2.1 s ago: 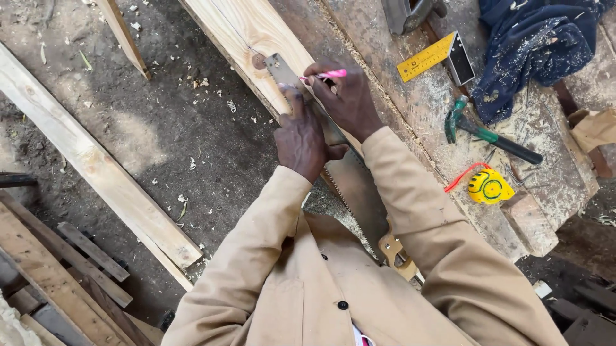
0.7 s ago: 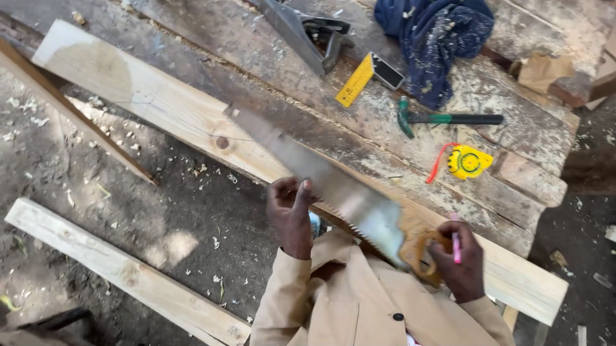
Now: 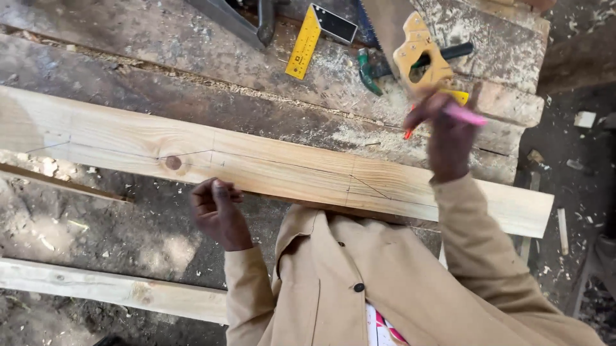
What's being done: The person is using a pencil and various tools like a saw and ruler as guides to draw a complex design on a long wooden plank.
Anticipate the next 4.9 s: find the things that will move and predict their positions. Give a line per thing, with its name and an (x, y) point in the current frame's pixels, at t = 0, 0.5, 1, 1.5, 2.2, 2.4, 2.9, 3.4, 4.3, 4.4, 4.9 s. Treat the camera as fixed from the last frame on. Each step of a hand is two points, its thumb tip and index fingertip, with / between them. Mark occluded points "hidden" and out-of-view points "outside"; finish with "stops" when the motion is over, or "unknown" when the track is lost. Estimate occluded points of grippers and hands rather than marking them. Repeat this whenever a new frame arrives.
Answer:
pink striped pen: (462, 114) (424, 185) (408, 188) (375, 191) (443, 186) (409, 179) (352, 169) (331, 183) (327, 187) (335, 189) (344, 193)
long wooden plank with drawn lines: (250, 163) (259, 167) (263, 185) (280, 197) (309, 182) (277, 178) (280, 189) (297, 197) (294, 206) stops
left hand: (216, 182)/(216, 183) (212, 190)/(212, 198) (272, 207)/(287, 208) (279, 222)/(291, 216) (322, 195)/(330, 214) (279, 197)/(296, 202) (261, 218)/(271, 197) (266, 229)/(281, 206) (262, 237)/(285, 227) (261, 238)/(285, 228) (262, 237)/(287, 223)
right hand: (437, 104)/(422, 116) (409, 176)/(404, 169) (391, 187)/(379, 179) (355, 197)/(348, 195) (429, 171)/(417, 164) (389, 176)/(379, 173) (342, 187)/(335, 180) (325, 196)/(323, 191) (320, 200)/(319, 199) (327, 204)/(329, 202) (337, 206)/(337, 207)

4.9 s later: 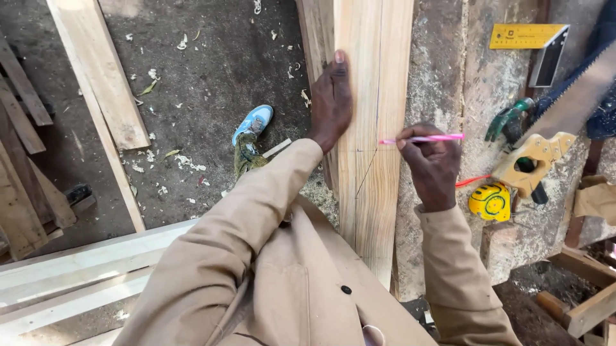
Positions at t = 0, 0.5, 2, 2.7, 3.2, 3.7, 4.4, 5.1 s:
pink striped pen: (423, 138) (422, 125) (423, 146) (425, 119) (430, 75) (436, 9) outside (433, 3)
long wooden plank with drawn lines: (372, 91) (369, 89) (372, 81) (370, 77) (368, 66) (369, 58) stops
left hand: (339, 57)/(345, 90) (337, 57)/(350, 86) (340, 57)/(341, 88) (333, 60)/(352, 73) (334, 58)/(352, 80) (336, 49)/(351, 81) (335, 49)/(342, 83) (326, 50)/(348, 80)
right hand: (399, 138)/(398, 139) (399, 125)/(398, 125) (397, 146)/(399, 145) (401, 117)/(399, 115) (400, 75)/(398, 73) (407, 13)/(406, 12) outside (401, 7)/(400, 6)

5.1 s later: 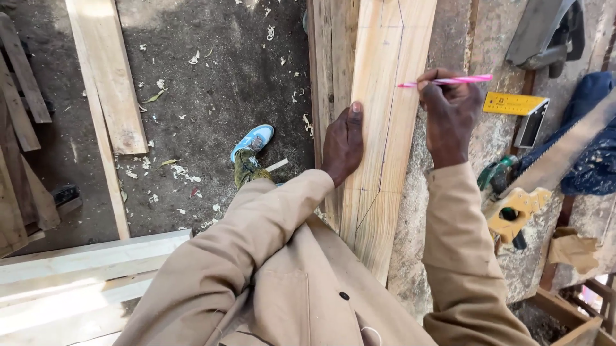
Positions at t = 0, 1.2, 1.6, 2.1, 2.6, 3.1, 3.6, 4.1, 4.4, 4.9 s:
pink striped pen: (446, 82) (425, 195) (430, 227) (426, 222) (428, 226) (428, 226) (427, 225) (429, 228) (428, 228) (433, 227)
left hand: (351, 105)/(364, 129) (355, 110)/(365, 120) (379, 106)/(373, 125) (396, 114)/(391, 131) (387, 109)/(379, 128) (398, 114)/(388, 136) (383, 115)/(377, 131) stops
right hand: (419, 80)/(418, 80) (405, 197)/(404, 193) (418, 216)/(418, 211) (414, 212)/(416, 208) (414, 213)/(416, 210) (416, 214)/(418, 211) (417, 216)/(416, 212) (419, 217)/(416, 215) (416, 218)/(415, 215) (425, 216)/(420, 210)

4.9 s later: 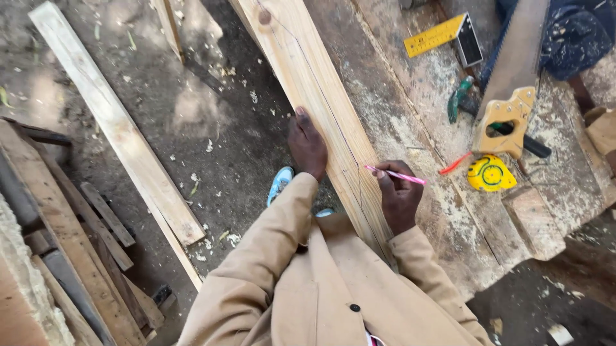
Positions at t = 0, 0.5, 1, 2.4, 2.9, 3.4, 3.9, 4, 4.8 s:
pink striped pen: (396, 174) (367, 187) (398, 224) (339, 135) (336, 137) (340, 146) (345, 154) (346, 154) (360, 177)
long wooden plank with drawn lines: (322, 101) (309, 87) (326, 102) (353, 147) stops
left hand: (296, 109)/(311, 123) (298, 100)/(288, 125) (290, 22)/outside outside outside outside outside outside outside
right hand: (382, 169)/(378, 166) (332, 205)/(363, 168) (369, 213)/(400, 212) (343, 129)/(347, 124) (338, 135)/(344, 127) (344, 139)/(347, 136) (348, 152)/(354, 145) (347, 150)/(354, 144) (364, 172)/(368, 167)

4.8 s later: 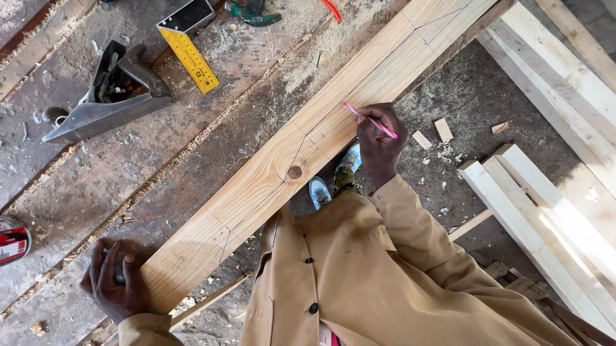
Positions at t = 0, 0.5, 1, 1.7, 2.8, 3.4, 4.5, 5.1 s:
pink striped pen: (372, 121) (379, 112) (381, 111) (402, 94) (351, 139) (337, 150) (383, 106) (336, 150)
right hand: (364, 116)/(359, 114) (373, 113)/(367, 106) (370, 104)/(370, 107) (393, 91)/(390, 87) (344, 136)/(338, 134) (328, 146)/(324, 145) (373, 98)/(369, 97) (325, 147)/(318, 143)

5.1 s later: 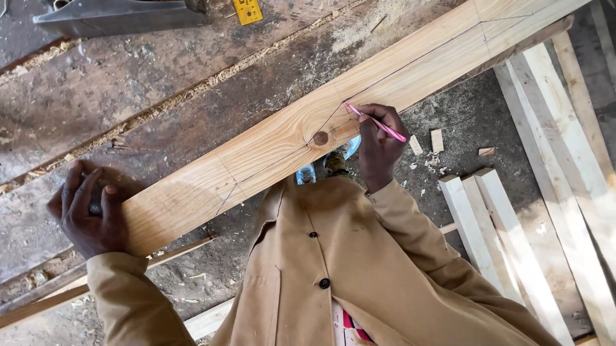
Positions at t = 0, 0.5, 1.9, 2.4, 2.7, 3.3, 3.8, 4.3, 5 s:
pink striped pen: (376, 122) (375, 124) (356, 143) (347, 148) (344, 150) (340, 155) (343, 152) (355, 99) (301, 124)
long wooden plank with drawn lines: (361, 96) (361, 96) (361, 96) (361, 96) (361, 96) (361, 96) (361, 96) (361, 91) (319, 100)
left hand: (107, 185)/(100, 174) (108, 186)/(98, 174) (108, 186)/(101, 173) (108, 184)/(100, 172) (107, 184)/(99, 172) (109, 183)/(101, 172) (106, 184)/(99, 172) (123, 172)/(108, 162) (260, 190)/(227, 134)
right hand: (365, 117)/(360, 110) (365, 117)/(358, 110) (344, 136)/(336, 135) (337, 141)/(330, 140) (336, 143)/(329, 143) (330, 148)/(322, 147) (333, 147)/(327, 148) (345, 148)/(332, 84) (297, 174)/(278, 109)

